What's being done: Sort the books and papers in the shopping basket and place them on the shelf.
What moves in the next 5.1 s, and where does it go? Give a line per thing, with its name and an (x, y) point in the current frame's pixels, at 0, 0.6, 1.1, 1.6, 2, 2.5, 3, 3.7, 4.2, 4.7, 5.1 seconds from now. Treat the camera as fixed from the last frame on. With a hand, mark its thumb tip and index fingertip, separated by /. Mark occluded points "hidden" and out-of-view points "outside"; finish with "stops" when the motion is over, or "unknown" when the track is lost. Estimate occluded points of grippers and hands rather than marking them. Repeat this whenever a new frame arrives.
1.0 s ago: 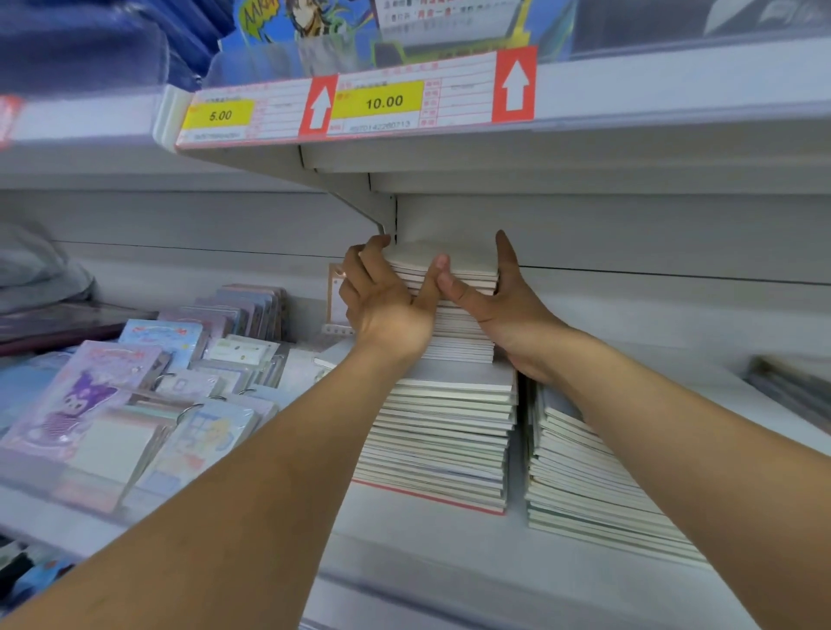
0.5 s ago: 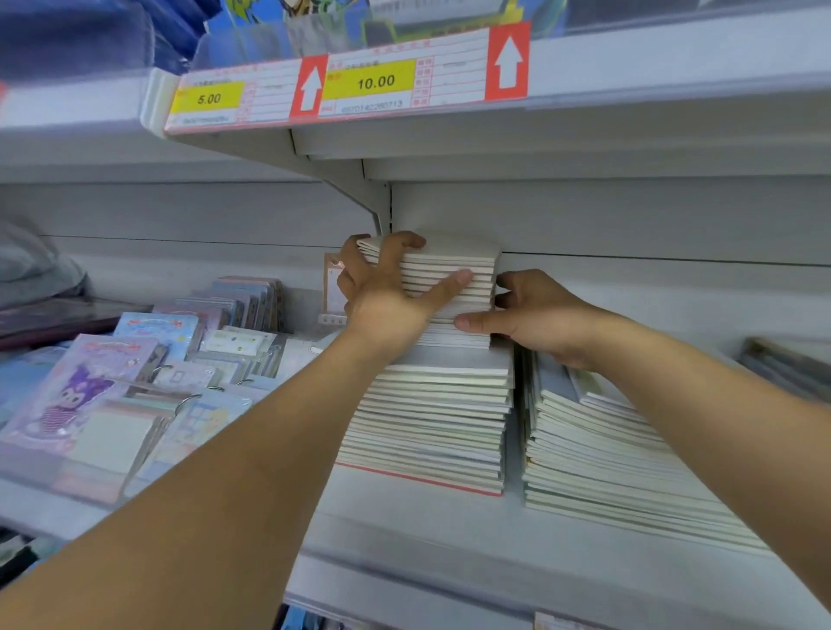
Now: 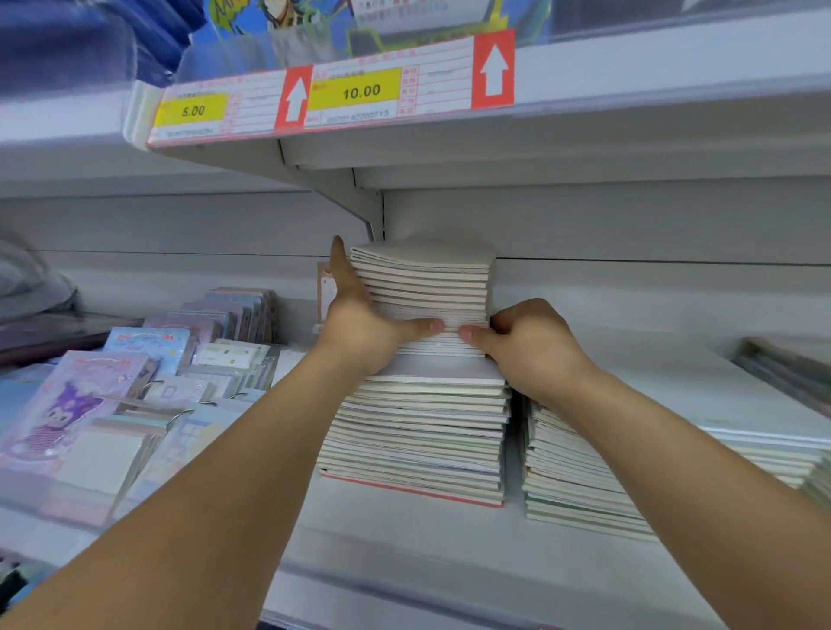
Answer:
left hand: (439, 324)/(339, 237) (440, 324)/(338, 229) (459, 323)/(334, 238) (445, 321)/(337, 245) (450, 322)/(336, 256) (437, 339)/(355, 267) (423, 340)/(336, 247) (424, 342)/(357, 262) (391, 343)/(345, 258) (384, 334)/(344, 275) (372, 326)/(359, 312)
right hand: (458, 326)/(484, 352) (468, 325)/(493, 352) (465, 329)/(497, 350) (463, 348)/(488, 349) (472, 353)/(478, 365) (474, 332)/(499, 353) (475, 344)/(497, 352) (462, 343)/(498, 342) (451, 346)/(491, 331) (448, 343)/(496, 343) (459, 329)/(507, 354)

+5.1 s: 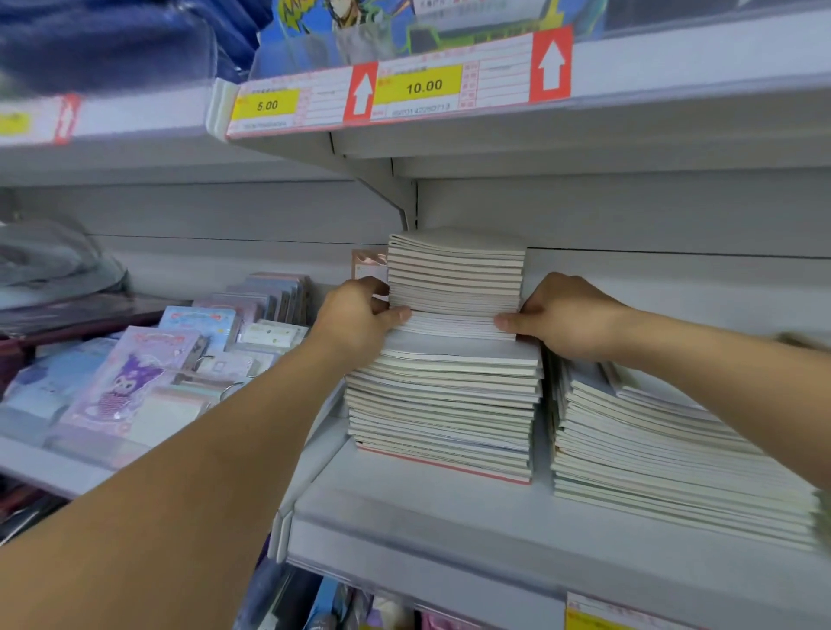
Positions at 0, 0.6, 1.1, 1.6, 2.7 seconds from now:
left hand: (408, 310)/(395, 297) (407, 311)/(397, 302) (407, 310)/(398, 300) (403, 292)/(403, 302) (409, 313)/(400, 307)
right hand: (493, 315)/(540, 340) (489, 319)/(512, 317) (492, 322)/(500, 320) (487, 320)/(501, 316) (485, 288)/(523, 322)

